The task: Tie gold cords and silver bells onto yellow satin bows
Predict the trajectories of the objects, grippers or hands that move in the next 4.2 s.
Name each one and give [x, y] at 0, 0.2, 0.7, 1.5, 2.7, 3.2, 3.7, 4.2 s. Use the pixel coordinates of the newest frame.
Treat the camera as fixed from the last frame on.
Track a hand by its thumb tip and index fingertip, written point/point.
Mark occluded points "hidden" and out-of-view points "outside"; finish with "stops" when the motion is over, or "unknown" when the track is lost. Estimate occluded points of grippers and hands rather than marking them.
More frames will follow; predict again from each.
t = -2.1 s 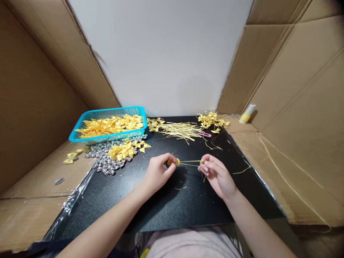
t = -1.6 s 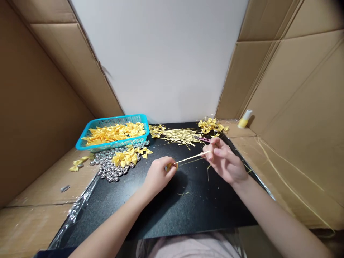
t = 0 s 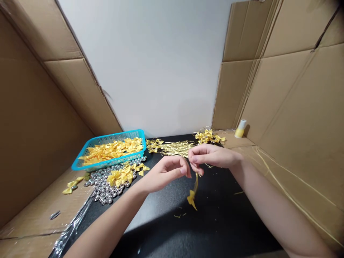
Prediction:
yellow satin bow: [192, 199] [184, 191] [180, 193] [177, 191] [169, 196] [169, 192] [168, 198] [170, 200]
gold cord: [196, 181] [187, 175] [189, 169] [188, 169] [189, 183] [188, 180] [188, 181] [186, 181]
left hand: [191, 170]/[185, 179] [197, 181]/[196, 177] [192, 173]/[189, 184] [177, 195]/[173, 207] [181, 164]/[179, 178] [180, 165]/[177, 179] [178, 165]/[178, 168] [180, 168]/[182, 169]
right hand: [190, 160]/[198, 167] [189, 164]/[192, 166] [193, 166]/[197, 167] [200, 154]/[207, 154] [188, 165]/[194, 167] [180, 169]/[178, 169] [182, 167]/[181, 169] [179, 172]/[183, 173]

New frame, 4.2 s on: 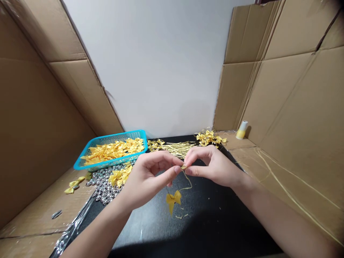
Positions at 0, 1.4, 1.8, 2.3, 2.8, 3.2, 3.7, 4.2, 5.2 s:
yellow satin bow: [174, 200] [171, 208] [176, 204] [173, 202] [171, 200] [173, 204] [170, 203] [171, 207] [167, 192]
gold cord: [189, 181] [190, 191] [192, 187] [188, 189] [186, 191] [189, 192] [189, 192] [190, 192] [186, 179]
left hand: [183, 168]/[185, 169] [183, 172]/[187, 173] [183, 173]/[184, 174] [181, 174]/[183, 173] [183, 172]/[186, 173] [183, 171]/[186, 173] [185, 173]/[185, 177] [186, 175]/[188, 180] [184, 164]/[186, 165]
right hand: [182, 171]/[186, 173] [184, 181]/[189, 180] [185, 181]/[189, 180] [183, 182]/[188, 181] [183, 180]/[188, 180] [183, 179]/[189, 179] [182, 181]/[188, 180] [183, 186]/[188, 181] [185, 162]/[189, 168]

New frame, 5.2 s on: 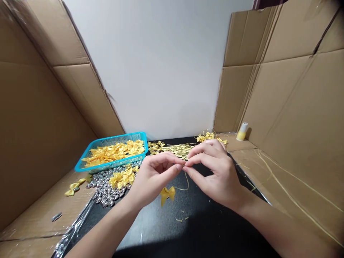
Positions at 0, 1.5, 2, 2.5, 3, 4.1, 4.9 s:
yellow satin bow: [168, 194] [167, 185] [169, 186] [176, 184] hidden [194, 161] [200, 159]
gold cord: [187, 181] [193, 181] [189, 177] [187, 166] [163, 168] [174, 164] [174, 166]
left hand: [185, 166]/[187, 167] [174, 159]/[173, 157] [175, 154]/[172, 158] [174, 152]/[169, 158] [156, 141]/[144, 151] [164, 165]/[159, 174] [155, 173]/[152, 178]
right hand: [186, 164]/[190, 170] [200, 162]/[204, 162] [202, 161]/[205, 160] [171, 188]/[169, 180] [175, 179]/[174, 187] [186, 166]/[187, 171] [193, 165]/[193, 169]

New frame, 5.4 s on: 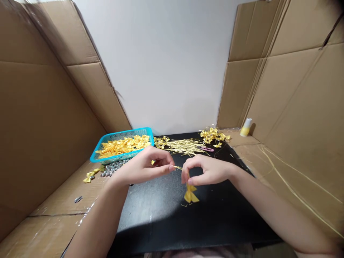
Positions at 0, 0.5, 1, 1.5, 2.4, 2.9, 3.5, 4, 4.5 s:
yellow satin bow: [191, 193] [186, 189] [185, 175] [193, 161] [194, 168] [192, 171] [192, 164] [189, 166] [187, 172]
gold cord: [178, 168] [182, 169] [181, 160] [183, 158] [185, 158] [187, 161] [185, 172] [180, 158] [179, 162]
left hand: [176, 168]/[169, 174] [180, 167]/[174, 174] [176, 159]/[171, 164] [173, 157]/[167, 162] [175, 159]/[169, 164] [179, 164]/[175, 169] [179, 160]/[175, 166] stops
right hand: [188, 185]/[187, 185] [181, 179]/[183, 173] [189, 162]/[190, 166] [194, 154]/[199, 155] [199, 158]/[205, 160] [208, 149]/[212, 154] [212, 209]/[195, 209] [182, 159]/[177, 157] [177, 167]/[179, 169]

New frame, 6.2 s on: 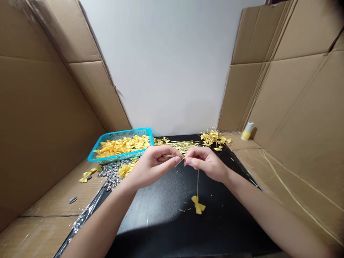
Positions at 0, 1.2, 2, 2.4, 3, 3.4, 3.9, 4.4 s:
yellow satin bow: [198, 205] [194, 174] [198, 178] [202, 184] [207, 185] [198, 173] [202, 170] [205, 187]
gold cord: [198, 179] [187, 158] [189, 159] [189, 161] [185, 158] stops
right hand: [185, 161]/[187, 167] [191, 158]/[190, 162] [193, 160]/[192, 165] [193, 160]/[191, 166] [189, 160]/[186, 162] [188, 162]/[187, 156] [183, 181]/[185, 158] [185, 172]/[187, 159]

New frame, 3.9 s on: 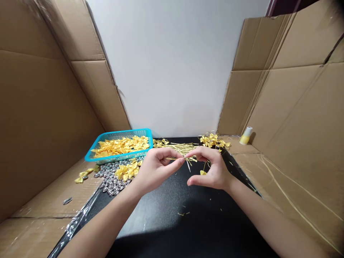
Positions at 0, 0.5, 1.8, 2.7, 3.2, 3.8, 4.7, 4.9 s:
yellow satin bow: [203, 173] [207, 190] [199, 187] [205, 189] [199, 180] [194, 173] [194, 167] [194, 167]
gold cord: [187, 161] [186, 160] [188, 162] [188, 161] [187, 161] [185, 167] [185, 183] [185, 183]
left hand: [186, 159]/[182, 164] [185, 159]/[182, 163] [185, 162]/[183, 166] [185, 160]/[182, 165] [184, 159]/[181, 164] [181, 166]/[181, 169] [182, 183]/[179, 185] [182, 184]/[178, 186]
right hand: [184, 184]/[186, 160] [186, 174]/[188, 161] [186, 174]/[193, 165] [186, 173]/[192, 166] [188, 173]/[192, 165] [188, 165]/[189, 169] [186, 182]/[188, 184] [186, 183]/[188, 186]

